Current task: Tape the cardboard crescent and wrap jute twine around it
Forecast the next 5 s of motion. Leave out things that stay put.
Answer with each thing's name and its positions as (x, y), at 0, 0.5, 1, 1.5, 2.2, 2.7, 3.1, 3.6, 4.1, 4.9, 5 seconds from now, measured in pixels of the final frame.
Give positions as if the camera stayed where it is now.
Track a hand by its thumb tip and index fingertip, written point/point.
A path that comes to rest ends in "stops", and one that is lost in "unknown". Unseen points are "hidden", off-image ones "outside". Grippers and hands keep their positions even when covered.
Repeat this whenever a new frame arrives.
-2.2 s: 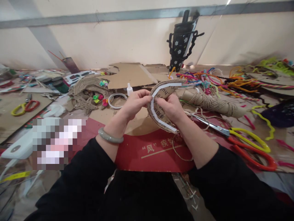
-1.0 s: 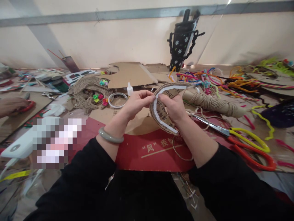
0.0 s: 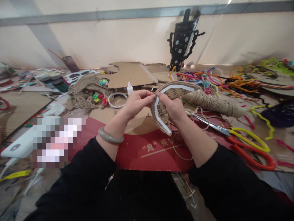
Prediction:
cardboard crescent with white tape and jute edging: (164, 93) (164, 93) (168, 91) (171, 90) (175, 88) (179, 88) (181, 86) (184, 86) (185, 86) (188, 83) (188, 83)
left hand: (158, 96)/(155, 99) (158, 97)/(155, 100) (158, 97)/(156, 100) (158, 97)/(157, 99) (158, 96)/(155, 101) (158, 98)/(156, 103) (159, 97)/(155, 103) (160, 97)/(155, 103) (159, 98)/(155, 104) (158, 94)/(154, 101) (151, 95)/(152, 93)
right hand: (159, 92)/(159, 97) (159, 93)/(159, 96) (159, 93)/(160, 97) (160, 92)/(159, 97) (158, 92)/(159, 99) (162, 89)/(161, 98) (160, 91)/(160, 98) (159, 92)/(159, 99) (159, 92)/(159, 100) (161, 86)/(160, 97) (162, 86)/(161, 96)

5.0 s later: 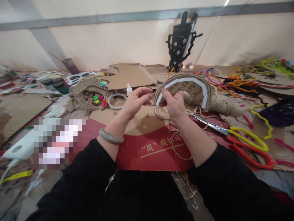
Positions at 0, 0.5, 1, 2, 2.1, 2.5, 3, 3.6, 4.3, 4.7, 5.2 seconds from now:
cardboard crescent with white tape and jute edging: (186, 84) (187, 84) (186, 84) (184, 85) (183, 85) (180, 80) (177, 72) (177, 82) (171, 85) (171, 85) (165, 88)
left hand: (150, 96)/(151, 94) (147, 93)/(149, 93) (152, 89)/(150, 99) (159, 101)/(158, 106) (159, 101)/(157, 106) (154, 96)/(153, 101) (158, 101)/(156, 105) (154, 95)/(152, 101) stops
right hand: (161, 87)/(160, 97) (162, 87)/(162, 96) (161, 87)/(161, 96) (163, 88)/(161, 97) (163, 88)/(161, 97) (156, 89)/(158, 101) (158, 89)/(161, 100) (157, 90)/(160, 101) (156, 92)/(158, 104) stops

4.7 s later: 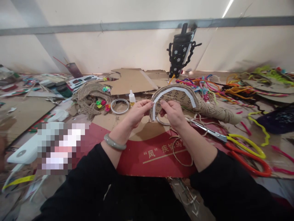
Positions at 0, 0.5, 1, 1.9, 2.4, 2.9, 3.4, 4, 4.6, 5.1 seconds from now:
cardboard crescent with white tape and jute edging: (173, 94) (166, 96) (159, 100) (152, 110) (152, 118) (151, 126) (148, 129) (151, 124) (149, 127) (149, 128)
left hand: (157, 102)/(154, 107) (156, 101)/(152, 106) (154, 99)/(152, 103) (153, 101)/(151, 102) (155, 104)/(152, 105) (157, 106)/(153, 108) (155, 104)/(152, 106) (155, 103)/(156, 102) (155, 104)/(160, 102) (154, 104)/(158, 105)
right hand: (159, 99)/(161, 112) (160, 100)/(160, 110) (159, 101)/(159, 112) (157, 106)/(157, 108) (156, 108)/(153, 102) unknown

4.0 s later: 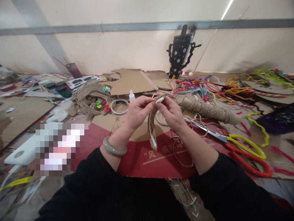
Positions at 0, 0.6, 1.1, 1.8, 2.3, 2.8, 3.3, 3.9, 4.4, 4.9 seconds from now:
cardboard crescent with white tape and jute edging: (152, 125) (149, 128) (149, 129) (148, 129) (151, 130) stops
left hand: (156, 103)/(156, 102) (155, 104)/(160, 102) (155, 104)/(158, 105) (156, 104)/(157, 106) (157, 106)/(157, 106) (156, 106)/(158, 105) (155, 106)/(157, 105) (152, 106)/(153, 107) (151, 107)/(152, 107) (150, 100)/(148, 97)
right hand: (156, 104)/(154, 94) (153, 108)/(149, 97) (151, 109)/(148, 98) (151, 110)/(147, 99) (152, 111)/(146, 99) (152, 111)/(146, 100) (152, 110)/(145, 100) (150, 112)/(144, 105) (150, 113)/(144, 109) (153, 109)/(146, 104)

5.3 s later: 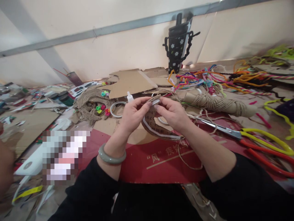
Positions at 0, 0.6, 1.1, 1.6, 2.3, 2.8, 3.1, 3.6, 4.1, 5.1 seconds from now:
cardboard crescent with white tape and jute edging: (153, 128) (152, 124) (146, 131) (164, 76) (146, 74) (142, 81) (143, 80) (153, 70) (152, 74) (155, 70)
left hand: (152, 102)/(153, 99) (154, 105)/(155, 103) (157, 108)/(157, 104) (142, 97)/(138, 90) (153, 101)/(151, 100) (153, 102)/(151, 107) (154, 104)/(153, 106) (153, 105)/(153, 104) (154, 106)/(155, 106) (156, 105)/(155, 107)
right hand: (153, 107)/(150, 107) (157, 102)/(155, 107) (155, 102)/(160, 111) (188, 77)/(184, 83) (162, 97)/(163, 97) (155, 104)/(156, 105) (155, 105)/(156, 107) (158, 99)/(158, 103) (156, 101)/(158, 104) (159, 98)/(160, 103)

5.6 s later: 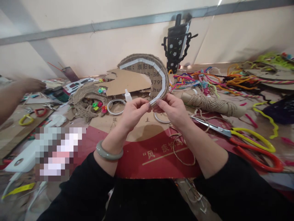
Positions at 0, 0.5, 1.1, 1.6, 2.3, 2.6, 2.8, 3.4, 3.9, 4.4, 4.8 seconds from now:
cardboard crescent with white tape and jute edging: (152, 67) (171, 69) (180, 112) (172, 129) (164, 136) (158, 135) (160, 134) (158, 134) (158, 134) (157, 133) (156, 131)
left hand: (153, 104)/(150, 106) (151, 98)/(148, 101) (146, 99)/(144, 102) (152, 105)/(149, 107) (151, 104)/(150, 104) (151, 104)/(153, 102) (152, 104)/(156, 100) (153, 105)/(157, 101) (151, 105)/(157, 100) (151, 105)/(156, 97) (151, 103)/(154, 102)
right hand: (154, 99)/(155, 102) (152, 101)/(150, 102) (158, 96)/(154, 103) (150, 110)/(152, 113) (152, 104)/(154, 107) (151, 105)/(155, 104) (152, 104)/(154, 100) stops

